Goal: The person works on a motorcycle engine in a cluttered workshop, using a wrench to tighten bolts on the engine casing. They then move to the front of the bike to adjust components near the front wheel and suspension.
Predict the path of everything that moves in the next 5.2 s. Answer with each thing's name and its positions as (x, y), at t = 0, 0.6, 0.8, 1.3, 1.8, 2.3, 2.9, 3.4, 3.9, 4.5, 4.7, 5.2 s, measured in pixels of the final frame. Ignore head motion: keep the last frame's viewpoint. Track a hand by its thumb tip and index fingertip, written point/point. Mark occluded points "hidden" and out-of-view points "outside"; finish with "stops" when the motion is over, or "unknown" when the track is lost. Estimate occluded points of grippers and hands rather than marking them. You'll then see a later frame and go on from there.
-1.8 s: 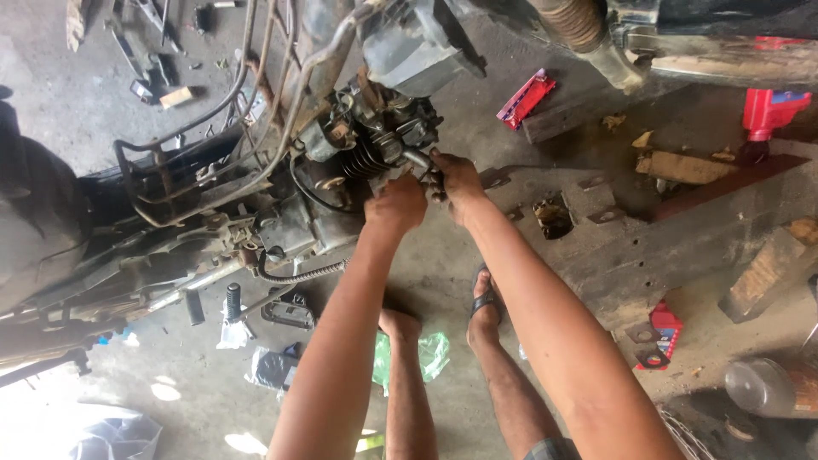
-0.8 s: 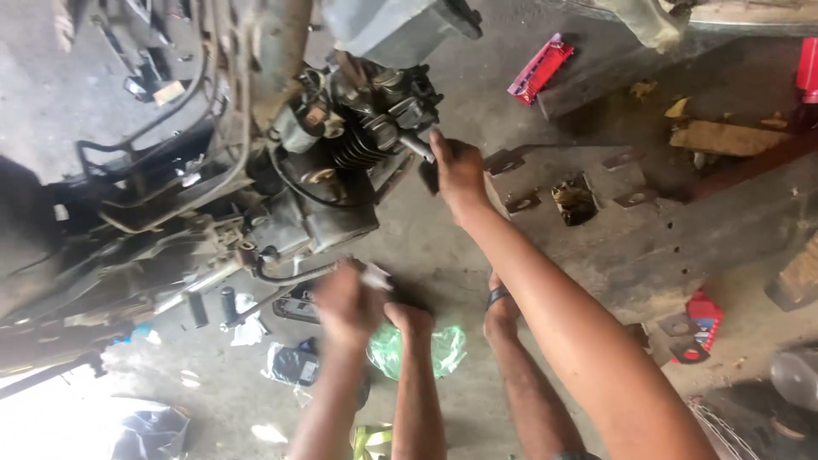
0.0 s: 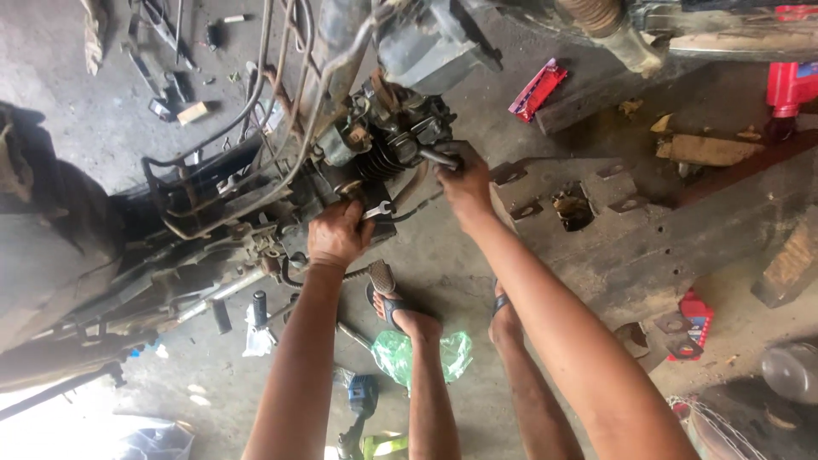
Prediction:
metal spark plug socket tube: (438, 157) (437, 157) (436, 159) (431, 163) (433, 166) (426, 169) (454, 219) (437, 217) (409, 197) (427, 260) stops
small steel wrench: (376, 211) (376, 211) (374, 211) (375, 211) (373, 213) (372, 214) (370, 214) (373, 212) (366, 193) (424, 331) (437, 334) (385, 340)
spark plug: hidden hidden hidden hidden hidden hidden (439, 203) (420, 199) (390, 193) hidden hidden hidden
black ignition cable: (406, 215) (406, 215) (406, 215) (406, 215) (406, 215) (406, 215) (406, 215) (406, 215) (406, 215) (377, 252) (366, 266) (343, 284)
left hand: (371, 221)/(360, 205) (370, 221)/(358, 204) (369, 221)/(358, 203) (369, 221)/(359, 206) (369, 221)/(359, 206) (367, 221)/(356, 206) (366, 223)/(356, 203) (369, 221)/(358, 203) (368, 206)/(356, 204) (417, 344)/(432, 348) (431, 349)/(445, 354) (379, 348)/(359, 337)
right hand: (437, 156)/(436, 157) (443, 150)/(442, 152) (437, 157)/(441, 152) (438, 156)/(444, 149) (444, 157)/(440, 162) (444, 162)/(440, 165) (467, 219)/(467, 211) (451, 210)/(446, 197) (402, 207)/(397, 195) (399, 226)/(393, 222) (385, 247)/(376, 238) (356, 276)/(352, 268)

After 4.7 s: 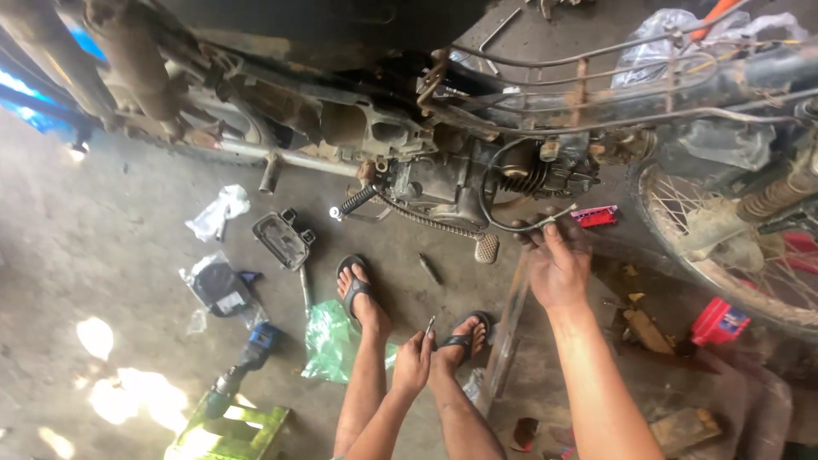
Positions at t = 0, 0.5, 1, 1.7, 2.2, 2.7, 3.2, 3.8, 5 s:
small steel wrench: (429, 327) (450, 299) (484, 237) (515, 258) (502, 236) hidden hidden (433, 308) (433, 308)
black ignition cable: (506, 229) (492, 228) (507, 231) (519, 237) (515, 224) (455, 200) stops
kick-start lever with rubber grip: (357, 201) (357, 201) (357, 201) (357, 201) (357, 201) (357, 201) (346, 203) (356, 236) (404, 268)
left hand: (430, 334)/(430, 346) (453, 298)/(445, 278) (481, 236)/(482, 219) (486, 248)/(493, 228) (490, 236)/(486, 218) (416, 293)/(416, 290) (369, 206)/(356, 188) (381, 240)/(364, 244) (403, 271)/(405, 269)
right hand: (553, 226)/(549, 215) (534, 229)/(530, 221) (546, 225)/(548, 217) (546, 229)/(535, 231) (518, 226)/(515, 219) (443, 197)/(443, 184) (447, 194)/(445, 175) stops

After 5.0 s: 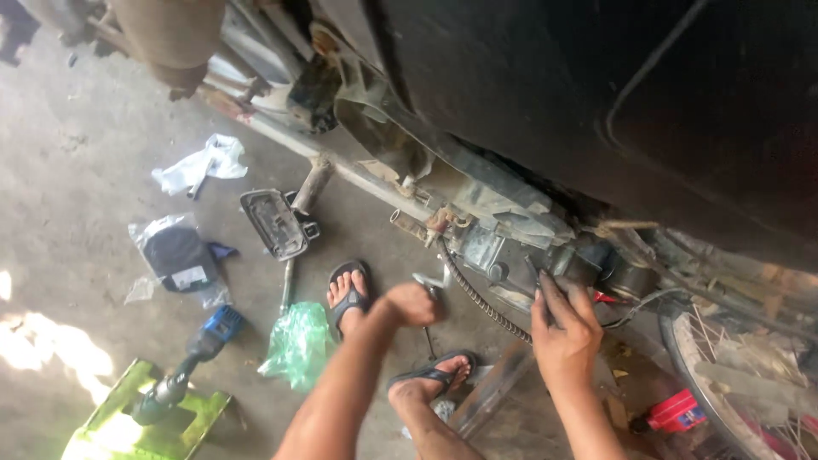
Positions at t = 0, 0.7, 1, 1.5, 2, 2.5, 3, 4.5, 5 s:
black ignition cable: (543, 294) (550, 291) (553, 290) (552, 280) (563, 283) (558, 283) (566, 281) (545, 298) (582, 328)
kick-start lever with rubber grip: (415, 296) (371, 274) (360, 269) (424, 293) (371, 268) (373, 280) (424, 288) (382, 290) (394, 275)
left hand: (418, 307)/(421, 305) (382, 296)/(382, 297) (382, 289)/(377, 290) (439, 305)/(439, 305) (401, 296)/(397, 297) (403, 296)/(400, 293) (446, 305)/(447, 305) (434, 308)/(417, 296) (428, 273)/(418, 272)
right hand: (541, 294)/(545, 272) (546, 286)/(553, 270) (546, 287)/(551, 271) (548, 284)/(553, 269) (553, 285)/(557, 270) (548, 286)/(555, 272) (551, 284)/(559, 269) (536, 293)/(547, 281) (426, 319)/(432, 306)

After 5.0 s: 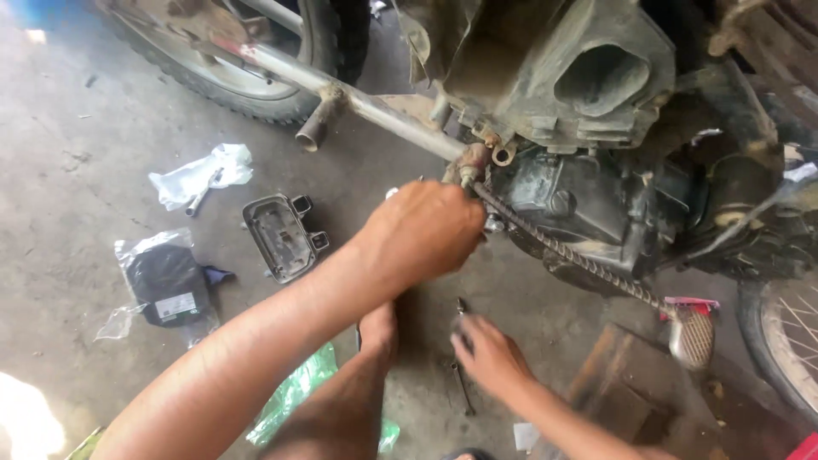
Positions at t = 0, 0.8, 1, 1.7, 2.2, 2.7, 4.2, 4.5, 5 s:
metal spark plug socket tube: (463, 330) (493, 292) (530, 293) (613, 393) (612, 392) (614, 389) (705, 263) (712, 262) (712, 264)
spark plug: (461, 305) (494, 287) (531, 288) (655, 413) (648, 404) (645, 397) hidden hidden hidden
kick-start lever with rubber grip: (415, 215) (449, 213) (457, 216) (422, 243) stops
left hand: (458, 229)/(444, 232) (482, 230)/(456, 211) (490, 237)/(468, 217) (655, 422)/(681, 420) (651, 412)/(671, 411) (641, 400)/(655, 404) (707, 275)/(702, 261) (716, 282)/(713, 265) (717, 282)/(715, 267)
right hand: (456, 340)/(461, 323) (494, 301)/(506, 284) (529, 306)/(541, 290) (628, 419)/(650, 393) (626, 415)/(649, 403) (627, 407)/(646, 386) (731, 278)/(765, 280) (743, 273)/(774, 276) (737, 269)/(747, 277)

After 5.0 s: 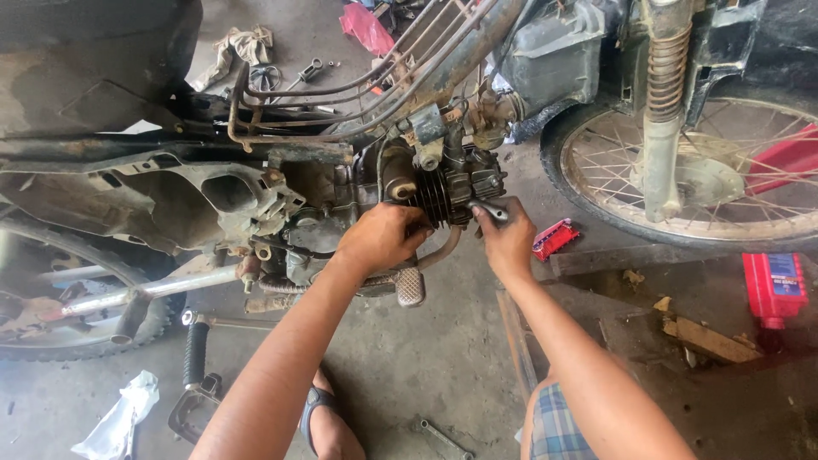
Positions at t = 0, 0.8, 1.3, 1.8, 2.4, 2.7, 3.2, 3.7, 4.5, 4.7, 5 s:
small steel wrench: (446, 438) (446, 438) (446, 438) (446, 438) (446, 438) (446, 438) (446, 438) (446, 438) (446, 438) (435, 420) (417, 390)
right hand: (476, 208)/(489, 208) (479, 209)/(495, 210) (485, 208)/(494, 218) (485, 208)/(493, 216) (491, 208)/(494, 220) (491, 210)/(492, 222) (490, 210)/(492, 221) (486, 213)/(495, 215) (424, 391)/(438, 381) (421, 434)/(421, 429) (406, 368)/(410, 370)

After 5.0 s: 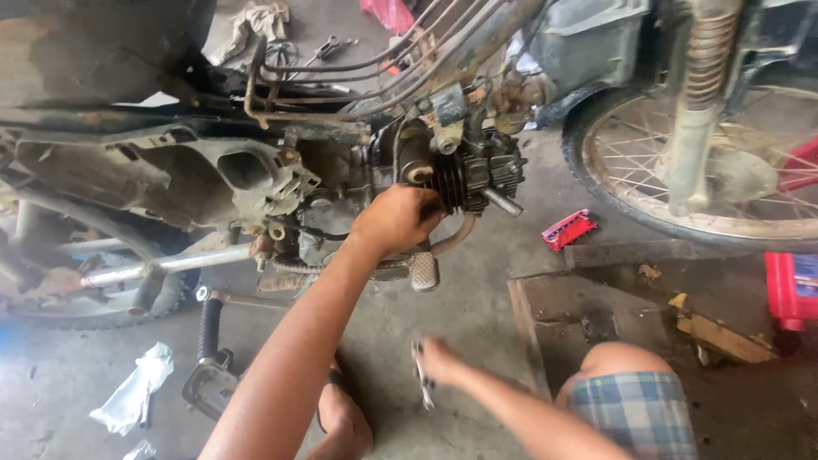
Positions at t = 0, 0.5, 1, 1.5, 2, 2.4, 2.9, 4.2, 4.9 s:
metal spark plug socket tube: (502, 202) (502, 202) (502, 202) (502, 206) (501, 208) (501, 210) (499, 203) (435, 340) (427, 362)
small steel wrench: (423, 376) (549, 228) (529, 197) (528, 197) (526, 199) (523, 204) (520, 207) hidden hidden
small black spark plug cap: hidden hidden hidden hidden hidden hidden hidden outside (222, 444)
left hand: (440, 217)/(440, 207) (442, 219)/(443, 209) (441, 220)/(442, 210) (442, 219)/(442, 212) (443, 221)/(441, 214) (442, 225)/(440, 219) (446, 225)/(440, 218) outside (229, 456)/(211, 448)
right hand: (413, 354)/(417, 356) (535, 238)/(539, 225) (553, 201)/(536, 191) (534, 207)/(537, 187) (524, 214)/(533, 207) (520, 214)/(526, 215) (522, 212)/(524, 214) (445, 348)/(451, 330) (421, 363)/(415, 348)

